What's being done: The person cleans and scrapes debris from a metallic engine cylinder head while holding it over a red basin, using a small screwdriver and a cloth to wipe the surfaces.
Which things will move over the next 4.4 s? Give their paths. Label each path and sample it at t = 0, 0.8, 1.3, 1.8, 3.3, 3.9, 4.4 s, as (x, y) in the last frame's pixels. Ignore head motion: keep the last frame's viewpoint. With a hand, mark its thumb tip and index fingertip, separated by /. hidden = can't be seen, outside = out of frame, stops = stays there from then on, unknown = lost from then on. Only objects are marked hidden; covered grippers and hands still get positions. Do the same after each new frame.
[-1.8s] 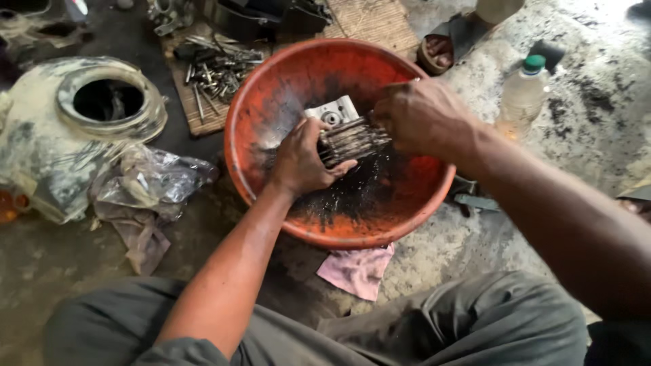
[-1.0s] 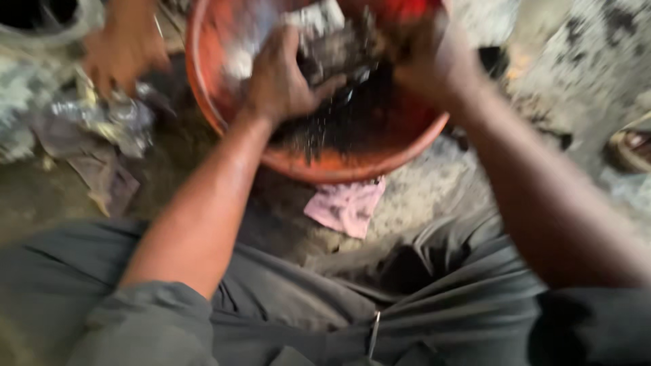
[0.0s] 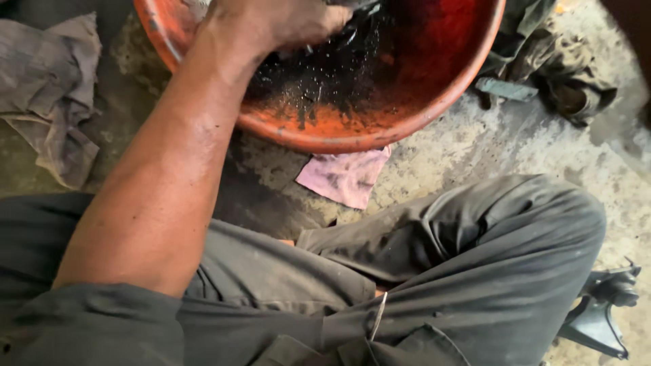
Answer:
finned metal cylinder head: (351, 5) (330, 5) outside outside outside outside (334, 11)
left hand: (334, 28)/(300, 34) (339, 49)/outside (344, 44)/outside (346, 42)/outside outside (308, 4)/outside (299, 1)/outside
right hand: (378, 85)/(387, 80) outside outside outside outside outside outside

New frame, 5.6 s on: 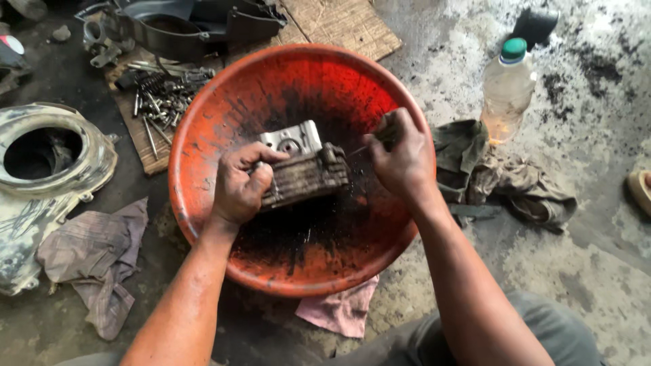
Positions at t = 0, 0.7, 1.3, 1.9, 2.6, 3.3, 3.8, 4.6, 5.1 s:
finned metal cylinder head: (300, 167) (304, 163) (320, 155) (320, 164) (314, 164) (314, 145) (313, 129) (312, 149) (318, 151)
small green-handled screwdriver: (378, 140) (440, 194) (430, 233) stops
flat metal scraper blade: (474, 210) hidden hidden hidden (350, 173) (385, 130) (399, 122) (397, 139) (424, 104)
left hand: (266, 168)/(281, 160) (331, 193)/(304, 141) (324, 193)/(284, 162) (321, 201)/(288, 176) (325, 199)/(296, 177) (326, 183)/(290, 161) (324, 165)/(294, 153) (319, 188)/(290, 181) (319, 193)/(292, 181)
right hand: (369, 134)/(386, 126) (442, 201)/(434, 179) (461, 202)/(462, 182) (457, 199)/(457, 189) (387, 149)/(405, 135) (374, 145)/(400, 136) (389, 103)/(421, 76) (420, 125)/(436, 108) (403, 107)/(411, 100)

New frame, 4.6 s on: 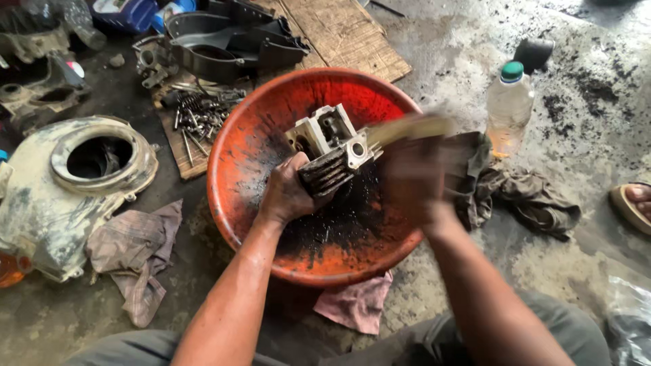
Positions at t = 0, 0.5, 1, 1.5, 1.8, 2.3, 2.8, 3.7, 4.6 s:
flat metal scraper blade: (407, 128) (432, 104) (375, 134) (431, 102) (402, 116) (407, 133) (393, 150) (364, 141) (430, 110)
right hand: (427, 121)/(441, 107) (413, 110)/(421, 104) (401, 125)/(409, 114) (403, 117)/(413, 106) (389, 126)/(385, 121) (407, 130)/(434, 78) (406, 155)/(400, 141) (424, 112)/(416, 113) (420, 110)/(421, 108)

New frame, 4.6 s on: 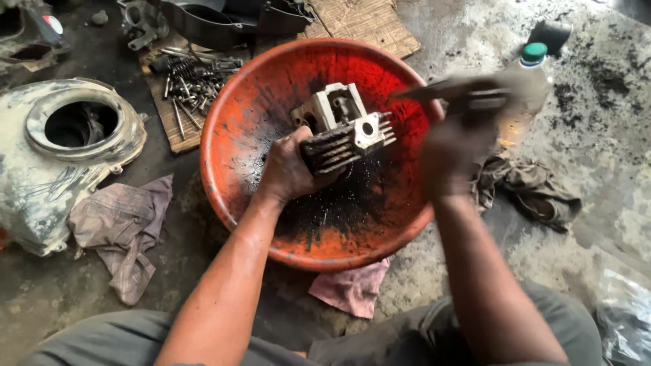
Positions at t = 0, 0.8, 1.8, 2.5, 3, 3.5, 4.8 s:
flat metal scraper blade: (450, 93) (413, 93) (430, 92) (388, 102) (439, 77) (427, 81) (414, 96)
right hand: (439, 93)/(441, 90) (413, 97)/(413, 88) (430, 88)/(441, 74) (396, 103)/(436, 68) (412, 90)/(442, 69) (390, 99)/(435, 58) (388, 101)/(402, 88)

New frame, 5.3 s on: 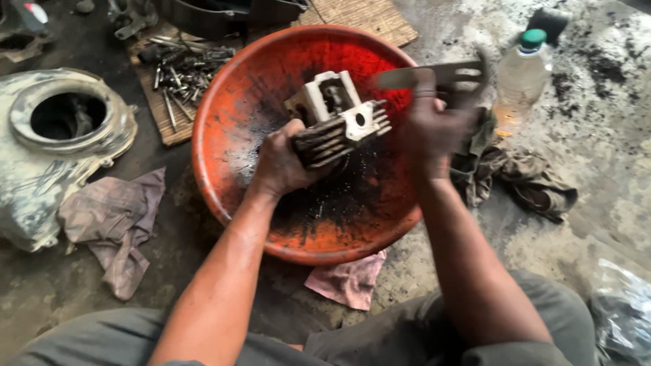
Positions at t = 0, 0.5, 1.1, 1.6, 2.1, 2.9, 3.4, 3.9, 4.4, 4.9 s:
finned metal cylinder head: (336, 120) (336, 117) (331, 120) (333, 118) (330, 120) (339, 119) (348, 124) (346, 126) (339, 125) (338, 117)
small green-handled screwdriver: hidden hidden hidden hidden hidden (448, 207) (486, 122) (402, 107) (398, 106) (395, 106)
flat metal scraper blade: (427, 77) (410, 77) (426, 80) (412, 75) (384, 88) (520, 240) stops
left hand: (339, 159)/(310, 145) (338, 153)/(304, 145) (334, 158)/(305, 144) (337, 159)/(309, 145) (341, 159)/(315, 141) (340, 159)/(311, 141) (344, 166)/(318, 143) (348, 166)/(323, 140) (343, 165)/(316, 141) (342, 158)/(313, 134)
right hand: (393, 91)/(424, 71) (355, 105)/(397, 71) (407, 76)/(469, 46) (372, 98)/(412, 69) (370, 119)/(389, 87) (468, 199)/(470, 194) (487, 106)/(479, 90) (387, 102)/(391, 88) (391, 112)/(410, 105) (385, 110)/(404, 97)

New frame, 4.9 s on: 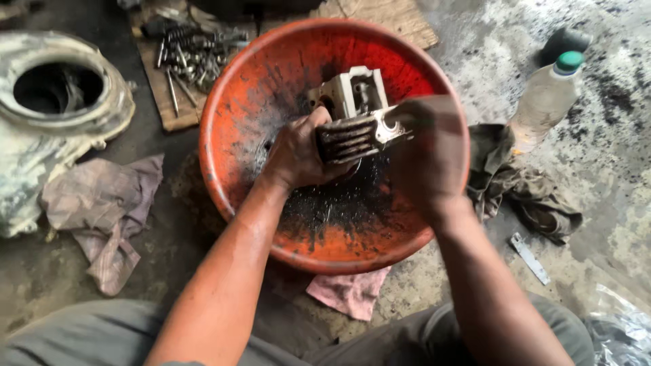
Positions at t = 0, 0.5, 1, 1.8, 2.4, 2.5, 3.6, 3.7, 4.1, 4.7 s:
small green-handled screwdriver: (421, 113) (417, 112) (417, 91) hidden hidden hidden (411, 113) (408, 108) (406, 115) (409, 115)
right hand: (413, 117)/(437, 106) (396, 112)/(414, 100) (405, 89)/(417, 83) (391, 114)/(399, 116) (392, 119)/(399, 117) (390, 118)/(395, 117) (381, 118)/(396, 117) (381, 119)/(397, 119) (391, 114)/(393, 115) (406, 106)/(412, 108)

